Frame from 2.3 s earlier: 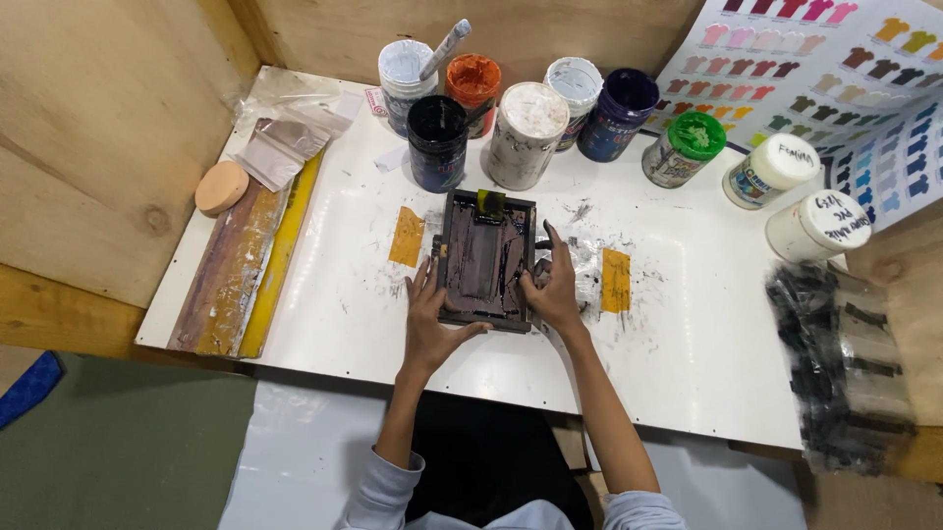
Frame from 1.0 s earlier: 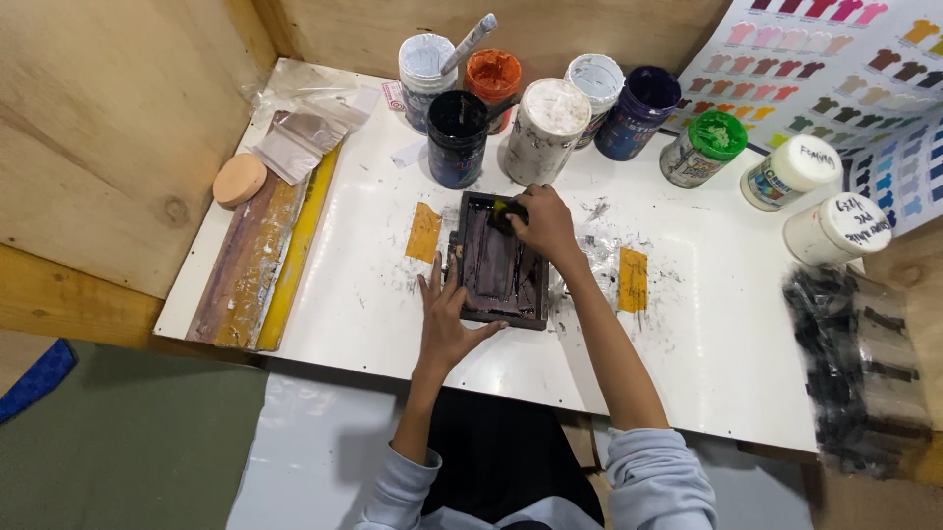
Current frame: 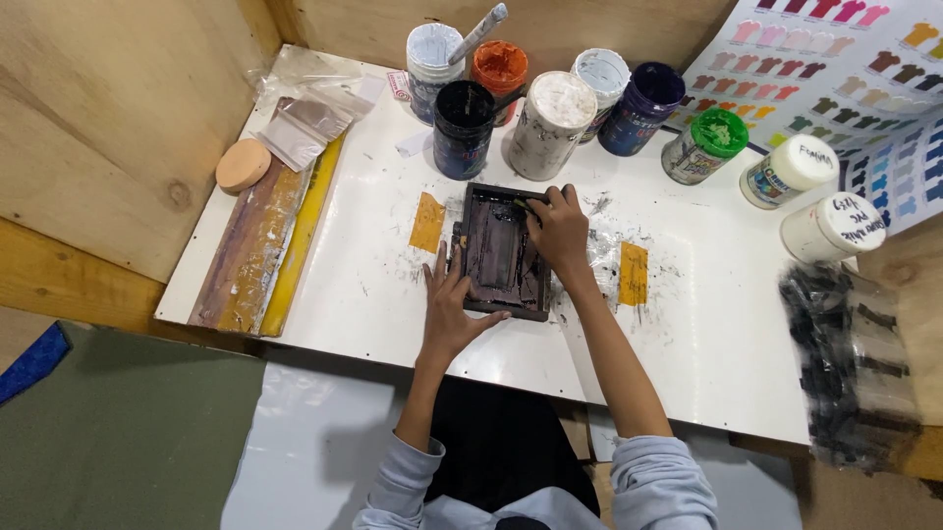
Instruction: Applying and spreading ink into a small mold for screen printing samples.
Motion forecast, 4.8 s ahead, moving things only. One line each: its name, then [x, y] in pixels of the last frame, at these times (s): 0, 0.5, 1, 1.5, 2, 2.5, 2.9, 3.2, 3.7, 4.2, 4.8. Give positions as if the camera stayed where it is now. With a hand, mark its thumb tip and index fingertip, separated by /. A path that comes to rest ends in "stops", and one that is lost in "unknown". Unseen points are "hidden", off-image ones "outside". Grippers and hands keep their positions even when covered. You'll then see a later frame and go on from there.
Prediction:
small yellow ink-stained squeegee: [523, 206] [516, 212] [513, 214] [509, 219] [503, 209] [503, 214] [499, 228] [497, 238] [495, 254] [494, 269] [495, 272]
left hand: [511, 314]/[479, 301] [511, 313]/[484, 286] [510, 313]/[482, 293] [509, 313]/[479, 296] [509, 314]/[477, 302] [506, 314]/[476, 300] [507, 313]/[478, 299] [510, 314]/[481, 294] [508, 315]/[477, 298] [508, 318]/[472, 273] [512, 320]/[476, 267]
right hand: [530, 212]/[531, 207] [522, 222]/[523, 213] [519, 227]/[507, 217] [520, 238]/[506, 230] [515, 205]/[508, 204] [511, 223]/[504, 214] [516, 238]/[504, 224] [514, 249]/[501, 234] [515, 265]/[499, 250] [516, 279]/[499, 264] [514, 285]/[498, 266]

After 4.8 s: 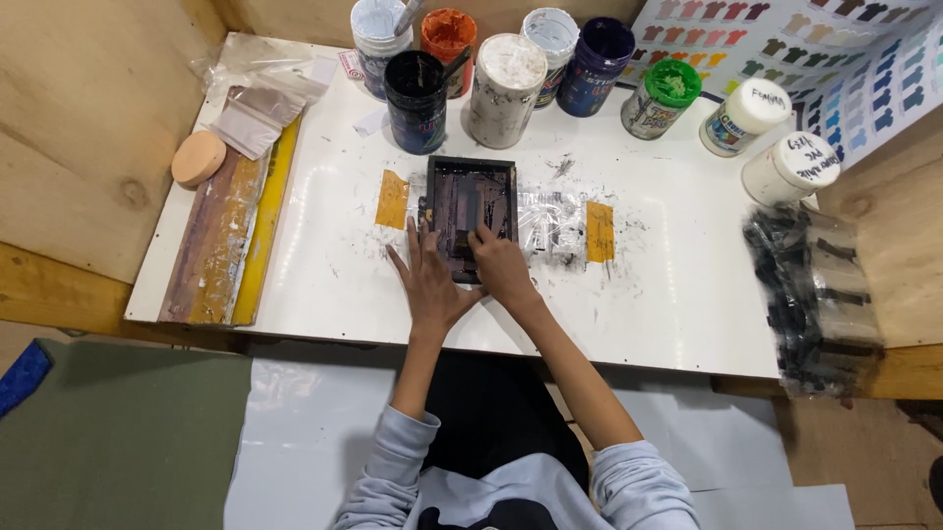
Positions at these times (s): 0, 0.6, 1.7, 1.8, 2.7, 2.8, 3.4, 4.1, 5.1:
small yellow ink-stained squeegee: [466, 241] [474, 223] [471, 247] [471, 247] [468, 213] [468, 211] [468, 205] [468, 195] [466, 172]
left hand: [485, 286]/[442, 236] [496, 283]/[444, 234] [500, 276]/[444, 231] stops
right hand: [486, 254]/[469, 236] [494, 230]/[482, 221] [480, 252]/[478, 238] [481, 251]/[479, 238] [475, 215]/[475, 203] [472, 212]/[475, 201] [471, 207]/[472, 195] [473, 197]/[473, 185] [472, 173]/[471, 166]

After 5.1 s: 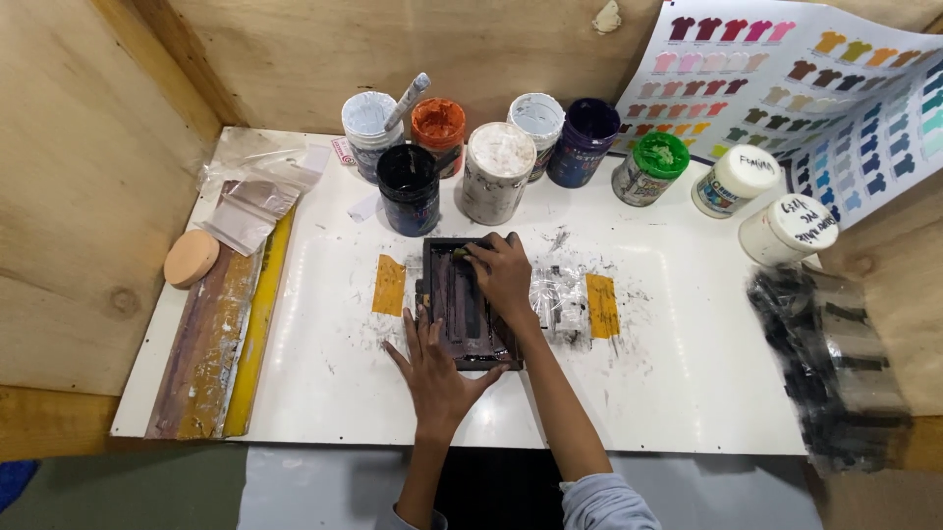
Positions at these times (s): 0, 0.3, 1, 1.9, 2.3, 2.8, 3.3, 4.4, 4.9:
small yellow ink-stained squeegee: [464, 255] [461, 255] [460, 262] [460, 277] [458, 295] [456, 313] [456, 330] [467, 271] [462, 313]
left hand: [507, 365]/[444, 324] [507, 366]/[443, 325] [504, 363]/[438, 318] [499, 362]/[438, 319] [497, 365]/[439, 320] [484, 362]/[439, 320] [472, 355]/[439, 322] [505, 365]/[435, 316] [496, 365]/[437, 320]
right hand: [470, 256]/[469, 248] [467, 257]/[466, 249] [480, 266]/[469, 265] [474, 284]/[466, 278] [475, 300]/[466, 293] [472, 319]/[466, 311] [472, 342]/[465, 327] [483, 283]/[470, 271] [482, 322]/[469, 310]

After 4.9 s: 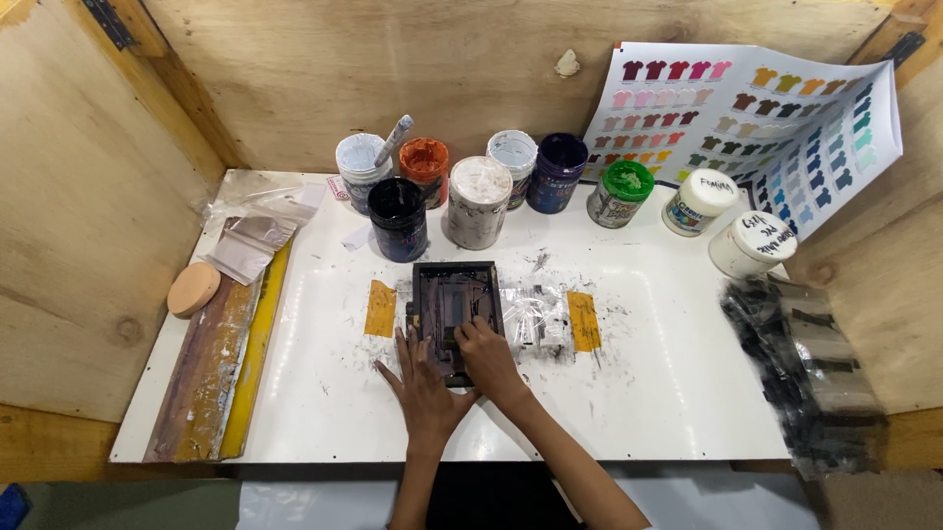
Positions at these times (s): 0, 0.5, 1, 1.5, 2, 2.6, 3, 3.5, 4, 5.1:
small black screen printing frame: [457, 324] [457, 324] [457, 324] [457, 324] [457, 324] [457, 324] [457, 324] [456, 323] [456, 321] [512, 316]
small yellow ink-stained squeegee: [452, 336] [452, 352] [453, 276] [452, 313] [452, 356] [456, 274] [458, 269] [458, 269] [458, 269] [512, 269]
left hand: [485, 384]/[427, 340] [490, 387]/[426, 338] [494, 381]/[427, 341] [492, 381]/[428, 338] [475, 380]/[428, 343] [375, 317]/[369, 307] [389, 319]/[393, 309] [391, 324]/[395, 312] [392, 323]/[396, 313] [388, 327]/[381, 306]
right hand: [472, 343]/[459, 333] [483, 354]/[465, 348] [470, 283]/[462, 278] [475, 326]/[458, 310] [476, 362]/[459, 351] [465, 272]/[458, 264] [442, 312]/[436, 298] [431, 389]/[426, 373] [433, 386]/[425, 372] [502, 381]/[495, 362]

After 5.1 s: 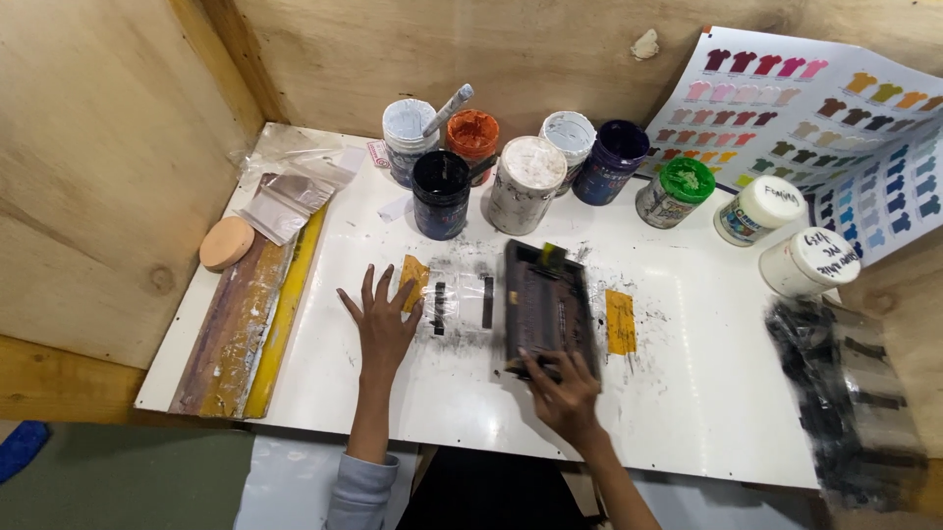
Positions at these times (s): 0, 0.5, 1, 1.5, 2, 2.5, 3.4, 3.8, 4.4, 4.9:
small black screen printing frame: [550, 309] [603, 332] [546, 317] stops
small yellow ink-stained squeegee: [551, 259] [614, 271] [548, 262] [540, 255] [540, 255] [542, 256] [542, 254] [540, 253] [538, 267] [536, 268]
left hand: [417, 303]/[412, 282] [424, 304]/[426, 294] [424, 301]/[418, 278] [418, 302]/[406, 273] [418, 301]/[404, 274] [417, 303]/[402, 273] [456, 318]/[438, 297] [553, 361]/[513, 307] stops
right hand: [529, 373]/[527, 354] [580, 382]/[565, 368] [520, 374]/[513, 362] [519, 364]/[506, 358] [519, 367]/[504, 361] [519, 367]/[504, 361] [565, 271]/[560, 249] [553, 264]/[551, 239] [545, 269]/[546, 262] [542, 272]/[545, 266]

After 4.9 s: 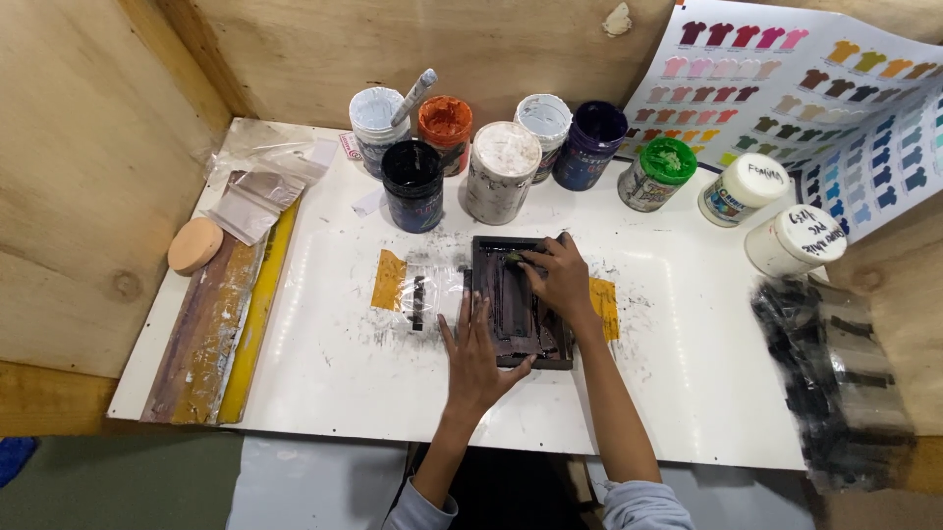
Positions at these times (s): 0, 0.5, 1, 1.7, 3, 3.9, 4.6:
right hand: [521, 262]/[523, 256] [517, 265]/[518, 257] [520, 260]/[521, 254] [528, 253]/[531, 247] [506, 248]/[506, 248] [511, 254]/[504, 252] [524, 252]/[523, 247]

